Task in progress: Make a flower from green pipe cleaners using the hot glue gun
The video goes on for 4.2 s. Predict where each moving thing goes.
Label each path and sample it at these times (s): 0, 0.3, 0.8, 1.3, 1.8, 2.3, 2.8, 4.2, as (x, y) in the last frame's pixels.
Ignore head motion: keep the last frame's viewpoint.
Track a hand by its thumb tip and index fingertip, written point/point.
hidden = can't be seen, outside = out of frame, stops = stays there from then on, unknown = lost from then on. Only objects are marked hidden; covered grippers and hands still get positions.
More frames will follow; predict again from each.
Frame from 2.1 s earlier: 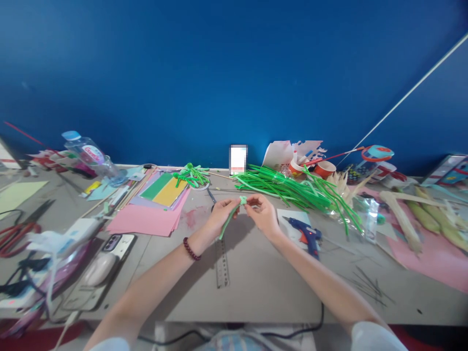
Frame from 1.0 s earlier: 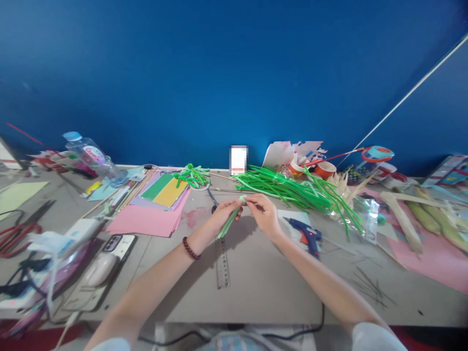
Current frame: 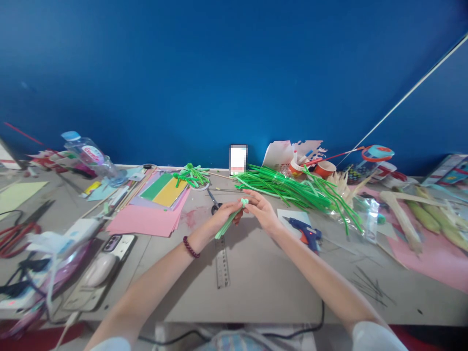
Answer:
right hand: (245, 204)/(242, 191) (244, 207)/(241, 196) (245, 205)/(239, 201) (244, 207)/(239, 194) (247, 206)/(242, 204) (251, 205)/(243, 205) (244, 206)/(240, 201) (245, 204)/(239, 205)

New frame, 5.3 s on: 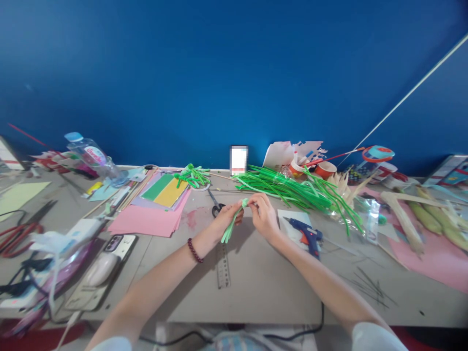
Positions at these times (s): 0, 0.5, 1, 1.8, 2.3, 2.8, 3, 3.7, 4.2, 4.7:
light green pipe cleaner flower: (235, 216) (234, 214) (235, 213) (235, 213) (235, 214) (236, 216) (235, 217) (232, 216) (234, 219) (261, 245)
left hand: (244, 202)/(240, 213) (240, 199)/(236, 213) (244, 204)/(243, 199) (244, 203)/(243, 201) (243, 204)/(244, 201) (242, 205)/(245, 206) (243, 206)/(244, 207) (236, 202)/(237, 204) (238, 206)/(239, 209) (274, 248)/(273, 242)
right hand: (253, 204)/(248, 206) (246, 203)/(242, 195) (247, 204)/(240, 198) (246, 205)/(243, 198) (246, 204)/(247, 196) (245, 205)/(245, 201) (245, 205)/(244, 203) (254, 196)/(250, 196) (310, 244)/(321, 255) (311, 248)/(312, 254)

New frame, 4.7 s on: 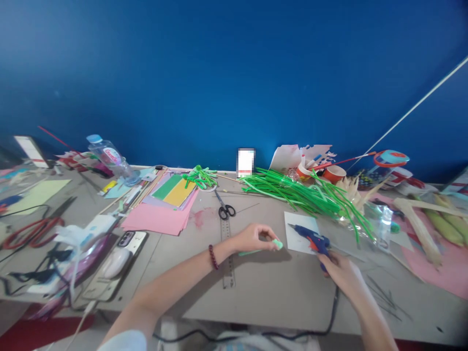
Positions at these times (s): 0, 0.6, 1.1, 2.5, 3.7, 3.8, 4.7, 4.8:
light green pipe cleaner flower: (268, 247) (295, 255) (295, 254) (276, 246) (247, 229) stops
blue hot glue gun: (315, 240) (320, 237) (328, 235) (331, 224) (290, 229) stops
small white paper sheet: (302, 233) (302, 233) (302, 233) (295, 231) (291, 229) stops
left hand: (281, 250)/(279, 245) (300, 262)/(298, 258) (299, 261)/(299, 259) (292, 245)/(287, 241) (252, 215)/(253, 216) stops
right hand: (319, 253)/(319, 260) (318, 249)/(322, 246) (328, 251)/(338, 245) (324, 232)/(324, 233) (279, 233)/(276, 239) (278, 233)/(277, 240) (279, 235)/(280, 251) (279, 236)/(281, 251)

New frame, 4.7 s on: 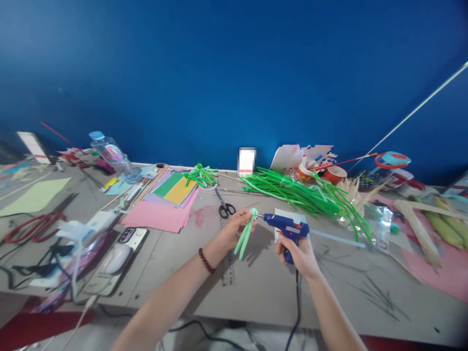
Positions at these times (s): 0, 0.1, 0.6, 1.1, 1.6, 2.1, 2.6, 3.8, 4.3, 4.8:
light green pipe cleaner flower: (247, 228) (247, 228) (247, 229) (247, 228) (248, 228) (248, 228) (244, 223) (243, 222) (236, 214) (236, 216)
blue hot glue gun: (290, 229) (290, 229) (290, 229) (289, 229) (289, 228) (288, 229) (300, 225) (304, 232) (303, 248) (303, 248)
left hand: (252, 214)/(252, 216) (252, 213)/(252, 216) (252, 215)/(253, 216) (252, 213)/(253, 215) (252, 214)/(253, 215) (254, 214)/(254, 215) (248, 209)/(249, 210) (246, 207)/(247, 209) (239, 201)/(240, 203) (240, 202)/(240, 204)
right hand: (278, 234)/(280, 250) (279, 235)/(280, 250) (278, 235)/(281, 251) (278, 234)/(279, 244) (279, 233)/(278, 239) (278, 233)/(277, 239) (298, 226)/(289, 233) (308, 230)/(309, 244) (262, 194)/(259, 194) (250, 184)/(249, 186)

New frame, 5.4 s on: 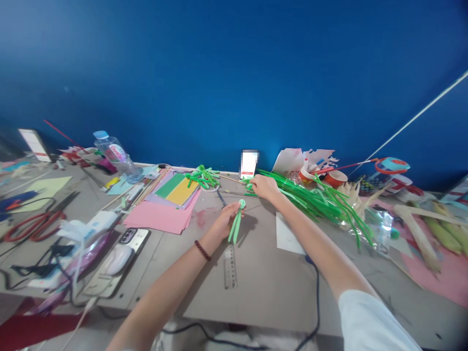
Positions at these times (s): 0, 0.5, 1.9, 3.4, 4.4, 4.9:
single light green pipe cleaner: (252, 183) (308, 200) (291, 216) stops
right hand: (255, 184)/(251, 186) (264, 195)/(261, 196) (253, 205)/(251, 209) (253, 207)/(252, 213) stops

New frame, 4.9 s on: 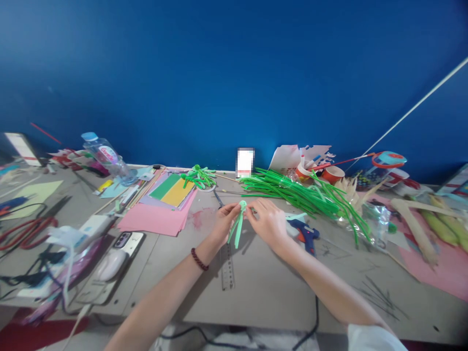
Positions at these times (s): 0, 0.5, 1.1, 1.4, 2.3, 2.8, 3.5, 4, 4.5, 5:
light green pipe cleaner flower: (239, 220) (239, 220) (239, 221) (240, 221) (238, 221) (244, 215) (248, 211) stops
single light green pipe cleaner: (289, 216) (290, 217) (288, 216) (287, 216) (287, 217) (294, 215) (300, 212) (304, 213) (301, 212) (302, 209)
left hand: (243, 207)/(243, 206) (242, 207)/(242, 207) (242, 207)/(241, 209) (241, 207)/(241, 209) (241, 205)/(240, 207) (241, 193)/(245, 200) (253, 196)/(252, 201) (256, 198)/(256, 193) (252, 194)/(255, 195) (253, 195)/(255, 196)
right hand: (250, 208)/(249, 213) (250, 208)/(249, 214) (250, 208)/(249, 213) (249, 208)/(248, 213) (249, 208)/(248, 212) (256, 203)/(254, 207) (262, 201)/(258, 205) (264, 199)/(259, 202) (264, 199)/(257, 197) (263, 198)/(258, 198)

